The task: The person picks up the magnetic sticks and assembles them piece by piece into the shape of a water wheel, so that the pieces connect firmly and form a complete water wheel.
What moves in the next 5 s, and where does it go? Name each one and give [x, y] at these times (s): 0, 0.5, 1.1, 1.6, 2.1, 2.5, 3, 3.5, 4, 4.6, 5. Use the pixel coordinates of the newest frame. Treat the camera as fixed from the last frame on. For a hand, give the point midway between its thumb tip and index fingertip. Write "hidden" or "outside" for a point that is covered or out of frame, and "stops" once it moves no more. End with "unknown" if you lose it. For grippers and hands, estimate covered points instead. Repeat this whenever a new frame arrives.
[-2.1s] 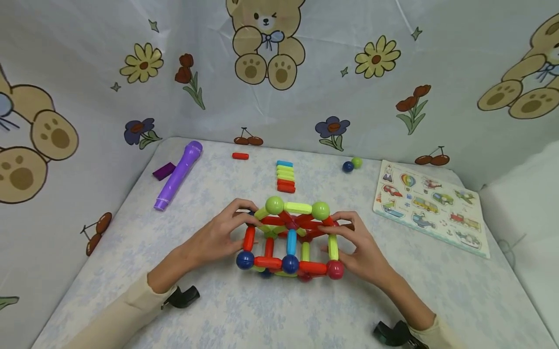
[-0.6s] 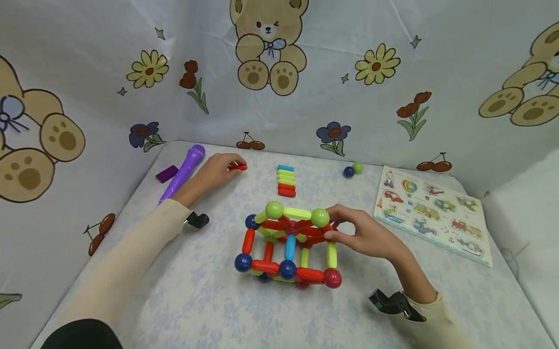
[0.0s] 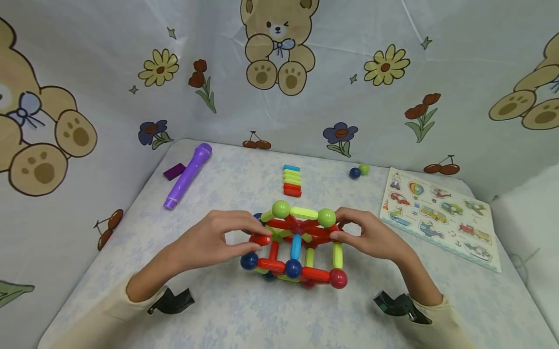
red magnetic stick: [259, 239] [264, 256] stops
red magnetic stick: [293, 193] [293, 193] [293, 193] [293, 193] [293, 193] [294, 194] [272, 176] [278, 227] [284, 261] stops
left hand: [266, 242] [270, 261] [268, 261] [263, 224] [290, 193] [293, 198] [272, 179] [278, 227] [289, 266] [287, 264] [280, 260]
right hand: [333, 232] [333, 233] [334, 232] [334, 232] [334, 233] [333, 233] [333, 233] [332, 232] [334, 225] [357, 175] [350, 175]

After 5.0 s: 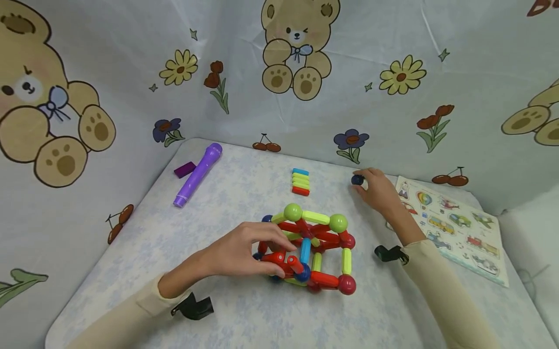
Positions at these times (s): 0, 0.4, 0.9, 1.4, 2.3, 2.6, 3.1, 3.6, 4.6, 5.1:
dark blue magnetic ball: [357, 179] [351, 170] [288, 248] [286, 253] stops
red magnetic stick: [300, 191] [300, 191] [300, 191] [300, 191] [300, 191] [300, 191] [300, 192] [304, 195] [323, 262] [316, 268]
left hand: [292, 263] [267, 212] [282, 190] [286, 200] [285, 207] [284, 210] [278, 219] [281, 226] stops
right hand: [360, 181] [353, 172] [289, 251] [287, 256] [305, 241] [338, 186] [309, 194] [310, 198] [334, 264] [324, 269]

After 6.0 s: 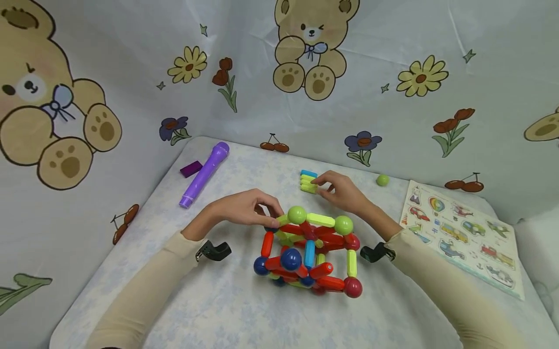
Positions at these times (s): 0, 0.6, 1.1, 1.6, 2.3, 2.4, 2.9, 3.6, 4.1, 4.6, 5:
lime green magnetic stick: [308, 188] [326, 203] [375, 209] [366, 261] [351, 278] stops
lime green magnetic ball: [383, 179] [383, 179] [383, 179] [383, 179] [383, 179] [383, 179] [383, 179] [383, 179] [383, 180] [385, 186] [395, 180]
right hand: [318, 189] [329, 203] [378, 212] [371, 268] [354, 284] [355, 284] [340, 276] [388, 195] [387, 177] [388, 185] [400, 180]

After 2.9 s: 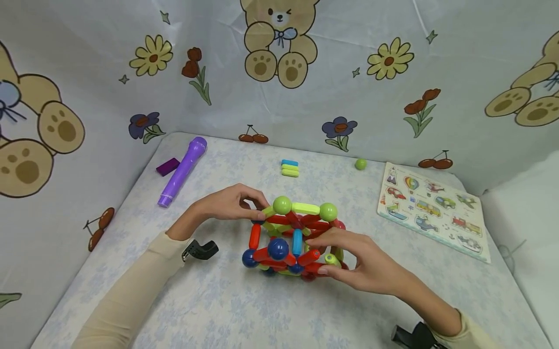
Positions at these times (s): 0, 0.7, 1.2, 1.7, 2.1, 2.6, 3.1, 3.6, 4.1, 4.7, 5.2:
magnetic stick and ball water wheel: [297, 240] [296, 241] [295, 242] [296, 242] [297, 241] [298, 241] [297, 241] [306, 243] stops
lime green magnetic ball: [361, 164] [361, 164] [360, 165] [362, 171] [370, 164] [342, 228] [331, 256] [337, 257] stops
lime green magnetic stick: [290, 174] [290, 174] [290, 174] [290, 174] [290, 174] [290, 174] [290, 174] [290, 174] [292, 174] [280, 156] [288, 205]
left hand: [270, 218] [270, 218] [269, 218] [270, 218] [271, 218] [272, 218] [271, 217] [287, 184] [296, 178] [284, 159] [292, 209]
right hand: [320, 259] [363, 178] [364, 162] [365, 170] [375, 163] [348, 233] [335, 261] [338, 265] stops

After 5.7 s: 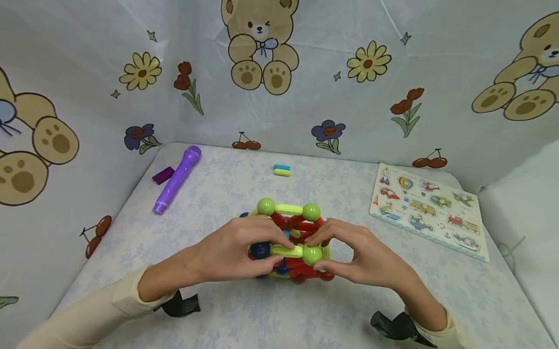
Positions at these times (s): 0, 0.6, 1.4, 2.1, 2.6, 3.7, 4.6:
lime green magnetic stick: [281, 173] [281, 173] [281, 173] [285, 172] [282, 172] [265, 203] [264, 231]
left hand: [289, 257] [290, 258] [290, 248] [285, 169] [289, 176] [268, 202] [267, 234]

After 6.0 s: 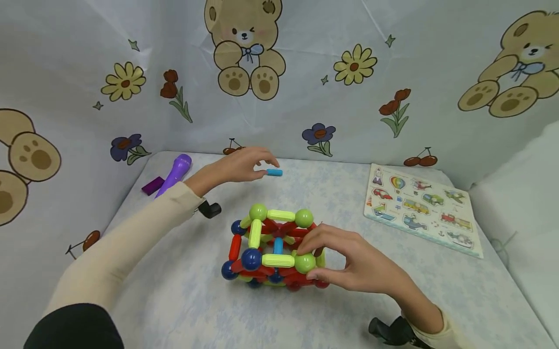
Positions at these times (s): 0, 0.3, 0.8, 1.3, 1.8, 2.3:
light blue magnetic stick: [274, 173] [277, 172] [280, 169] [301, 196] [309, 242] [306, 237]
left hand: [275, 171] [281, 172] [285, 174] [303, 200] [312, 242] [308, 243]
right hand: [307, 267] [312, 268] [312, 270] [323, 268] [358, 243] [344, 240]

